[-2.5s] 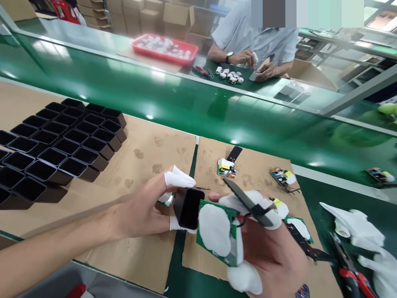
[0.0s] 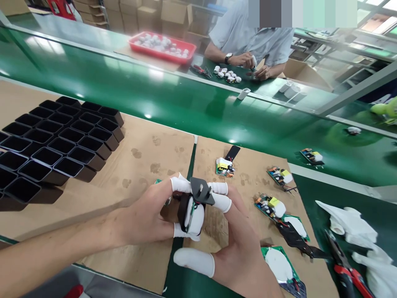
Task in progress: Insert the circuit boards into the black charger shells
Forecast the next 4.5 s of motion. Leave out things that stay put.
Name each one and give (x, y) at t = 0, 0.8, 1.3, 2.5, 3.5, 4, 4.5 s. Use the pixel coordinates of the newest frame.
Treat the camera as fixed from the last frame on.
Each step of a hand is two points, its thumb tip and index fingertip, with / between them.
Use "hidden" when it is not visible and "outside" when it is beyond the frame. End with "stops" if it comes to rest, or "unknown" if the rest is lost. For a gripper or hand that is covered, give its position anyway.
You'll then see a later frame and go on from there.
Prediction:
left hand: (196, 230)/(197, 202) (200, 245)/(196, 201) (191, 230)/(193, 202) (197, 238)/(198, 202) (193, 232)/(194, 201) stops
right hand: (173, 241)/(189, 189) (180, 237)/(192, 193) (178, 241)/(191, 193) (191, 252)/(222, 201) (187, 242)/(206, 202) (188, 239)/(206, 199) (190, 239)/(209, 198)

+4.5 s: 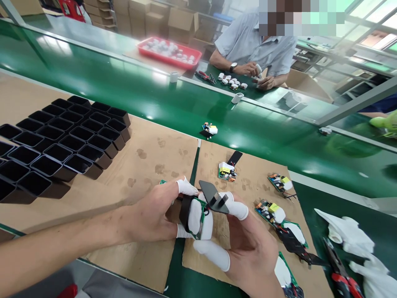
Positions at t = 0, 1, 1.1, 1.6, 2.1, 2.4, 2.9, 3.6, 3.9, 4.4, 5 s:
green circuit board with black plug cap: (200, 219) (199, 217) (199, 217) (200, 214) (213, 226) (207, 223) (202, 221) (200, 217) (197, 217) (205, 222) (202, 220)
left hand: (196, 233)/(199, 203) (197, 233)/(198, 205) (198, 234)/(197, 205) (199, 233)/(200, 200) (203, 230)/(199, 198) (192, 222)/(193, 207) (192, 224)/(201, 200) (189, 222)/(201, 199) (181, 222)/(193, 204) (197, 226)/(197, 201) (193, 222)/(200, 201)
right hand: (194, 239)/(214, 200) (193, 236)/(211, 200) (192, 238)/(212, 198) (186, 241)/(205, 191) (204, 245)/(235, 204) (195, 240)/(228, 202) (189, 240)/(210, 205) (190, 228)/(207, 198) (180, 233)/(194, 196) (194, 240)/(220, 202) (191, 240)/(212, 202)

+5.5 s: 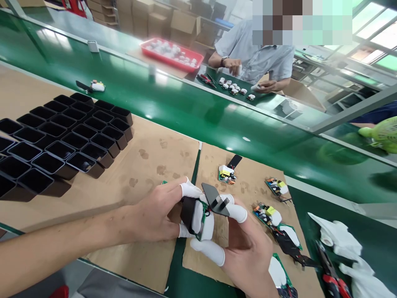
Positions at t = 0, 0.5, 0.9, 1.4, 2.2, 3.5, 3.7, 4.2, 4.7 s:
black charger shell: (188, 214) (189, 214) (194, 215) (188, 215) (189, 214) (188, 207) (189, 200) (205, 203) (200, 199)
green circuit board with black plug cap: (202, 219) (201, 220) (218, 231) (207, 225) (201, 220) (198, 208) (197, 199) hidden hidden
left hand: (194, 224)/(202, 206) (191, 225)/(196, 209) (202, 228)/(207, 202) (194, 222)/(204, 201) (195, 226)/(198, 208) (205, 228)/(201, 194) (201, 218)/(195, 190) (204, 227)/(200, 179) (204, 208)/(196, 181)
right hand: (190, 237)/(210, 207) (182, 238)/(199, 196) (206, 254)/(233, 213) (193, 246)/(216, 214) (186, 238)/(202, 202) (196, 217)/(203, 199) (195, 220)/(205, 197) (226, 194)/(214, 186) (200, 201)/(195, 199)

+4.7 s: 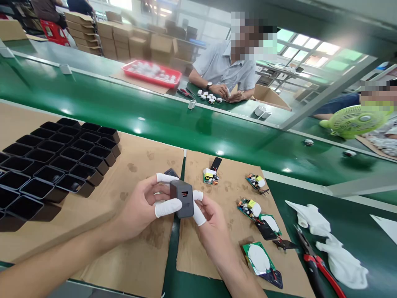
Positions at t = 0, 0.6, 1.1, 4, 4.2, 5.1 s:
black charger shell: (182, 199) (176, 196) (158, 172) (167, 191) (168, 188) (169, 187)
thin black tweezers: hidden (191, 197) (185, 197) hidden hidden (214, 211)
left hand: (184, 206)/(179, 184) (177, 196)/(176, 182) (166, 171)/(161, 166) (168, 196)/(157, 178) (173, 191)/(165, 177) (177, 192)/(169, 173)
right hand: (181, 200)/(179, 200) (228, 202)/(225, 206) (191, 197)/(189, 203) (175, 205)/(170, 199) (181, 200)/(171, 193) (200, 196)/(191, 202)

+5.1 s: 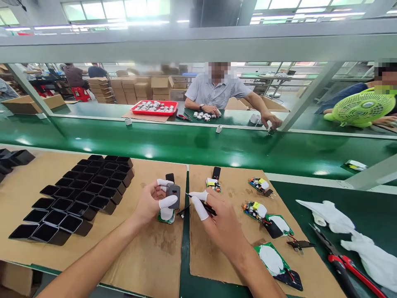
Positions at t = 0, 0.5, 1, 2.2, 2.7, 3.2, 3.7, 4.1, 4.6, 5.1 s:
black charger shell: (173, 196) (173, 199) (173, 201) (172, 200) (168, 199) (164, 188) (168, 193) (163, 184) (167, 184) (168, 184)
thin black tweezers: (207, 207) (204, 211) (202, 212) hidden hidden (196, 204) (201, 202) (198, 200) hidden hidden
left hand: (179, 198)/(173, 185) (181, 205)/(172, 188) (181, 206)/(172, 191) (178, 205)/(169, 188) (172, 204)/(164, 187) (171, 194)/(162, 180) (173, 193)/(167, 181) (164, 191)/(158, 181) (168, 195)/(168, 179) (174, 197)/(165, 183)
right hand: (197, 198)/(191, 205) (193, 203)/(187, 208) (192, 205)/(186, 211) (185, 208)/(179, 211) (182, 212)/(177, 213) (194, 202)/(186, 201) (199, 196)/(193, 198) (190, 196)/(187, 198) (175, 178)/(176, 181) (171, 179)/(169, 168)

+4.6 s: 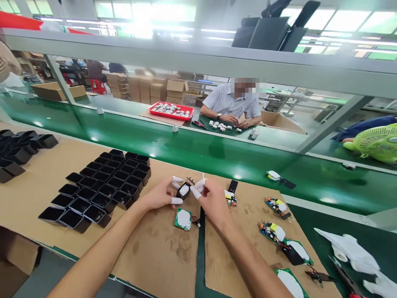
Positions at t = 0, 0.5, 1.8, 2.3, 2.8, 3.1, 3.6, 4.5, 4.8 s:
black charger shell: (184, 191) (186, 191) (182, 190) (187, 181) (185, 176) (183, 180) stops
left hand: (185, 203)/(183, 185) (191, 206)/(182, 190) (184, 195)/(180, 188) (179, 185)/(176, 179) (180, 185)/(177, 181) (179, 186)/(175, 182) (177, 189)/(173, 184) (172, 187)/(173, 182) (175, 187)/(176, 181)
right hand: (193, 187)/(194, 189) (190, 187)/(188, 175) (186, 196)/(181, 196) (185, 183)/(188, 182) (189, 177)/(187, 177) (185, 183)/(189, 187) (187, 183)/(183, 183) stops

